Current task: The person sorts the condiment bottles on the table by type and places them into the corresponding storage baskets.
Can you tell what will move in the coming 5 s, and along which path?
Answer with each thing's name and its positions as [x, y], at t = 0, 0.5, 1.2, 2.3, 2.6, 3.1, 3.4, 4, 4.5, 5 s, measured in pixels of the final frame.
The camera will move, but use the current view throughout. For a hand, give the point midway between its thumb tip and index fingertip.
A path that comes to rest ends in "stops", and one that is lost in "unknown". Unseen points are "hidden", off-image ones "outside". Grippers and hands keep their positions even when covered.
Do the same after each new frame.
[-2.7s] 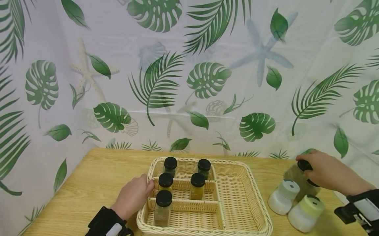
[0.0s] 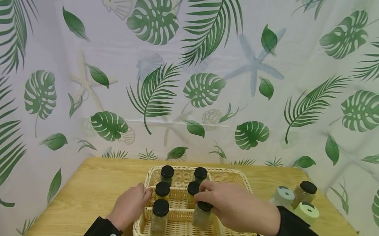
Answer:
glass spice jar with black lid: [203, 214] [192, 221] [185, 225] [184, 220] stops
right hand: [206, 201] [196, 210] [190, 210] [196, 202] [215, 194] [259, 184] [271, 181] [290, 177] [296, 178] [301, 181]

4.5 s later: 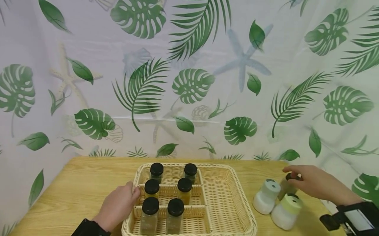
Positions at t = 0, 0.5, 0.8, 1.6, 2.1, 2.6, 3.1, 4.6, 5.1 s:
glass spice jar with black lid: [289, 186] [289, 186] [289, 186] [289, 186] [292, 185] [295, 178] [297, 173] [260, 181] [238, 189]
right hand: [282, 171] [287, 173] [285, 173] [285, 177] [288, 175] [292, 167] [292, 163] [260, 171] [241, 180]

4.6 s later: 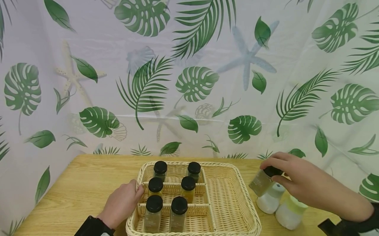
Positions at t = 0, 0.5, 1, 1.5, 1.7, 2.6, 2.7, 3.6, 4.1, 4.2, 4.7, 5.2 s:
glass spice jar with black lid: [265, 180] [243, 189] [224, 199] [208, 208] [204, 211] [203, 216] stops
right hand: [265, 171] [245, 179] [228, 190] [214, 198] [210, 201] [206, 207] [206, 207] [209, 203] [230, 190] [235, 188] [260, 180] [268, 183]

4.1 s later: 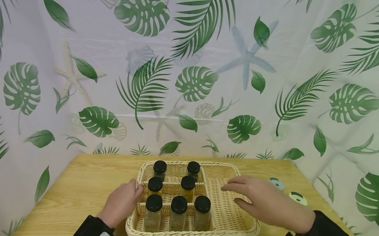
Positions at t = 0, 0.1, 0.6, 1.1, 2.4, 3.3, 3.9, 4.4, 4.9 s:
white shaker with blue lid: [275, 184] [275, 184] [275, 184] [275, 184] [267, 192] [251, 173] [231, 173] [226, 177] [225, 180]
right hand: [230, 189] [234, 187] [259, 180] [267, 182] [266, 179] [251, 160] [232, 161] [227, 165] [226, 168]

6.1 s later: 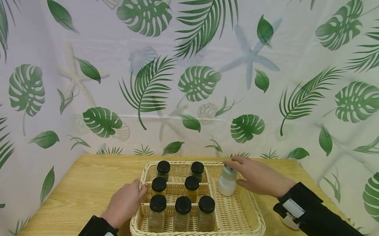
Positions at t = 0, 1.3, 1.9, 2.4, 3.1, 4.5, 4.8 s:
white shaker with yellow-green lid: [291, 221] [291, 221] [297, 213] [296, 213] [281, 193] [237, 199] [235, 202]
right hand: [233, 168] [285, 186] [288, 195] [288, 197] [275, 181] [236, 188] [234, 191]

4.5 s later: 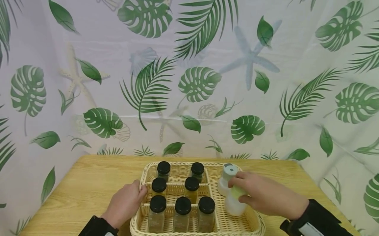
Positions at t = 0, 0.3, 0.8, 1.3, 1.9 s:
right hand: [236, 189] [234, 192] [231, 190] [229, 187] [243, 179]

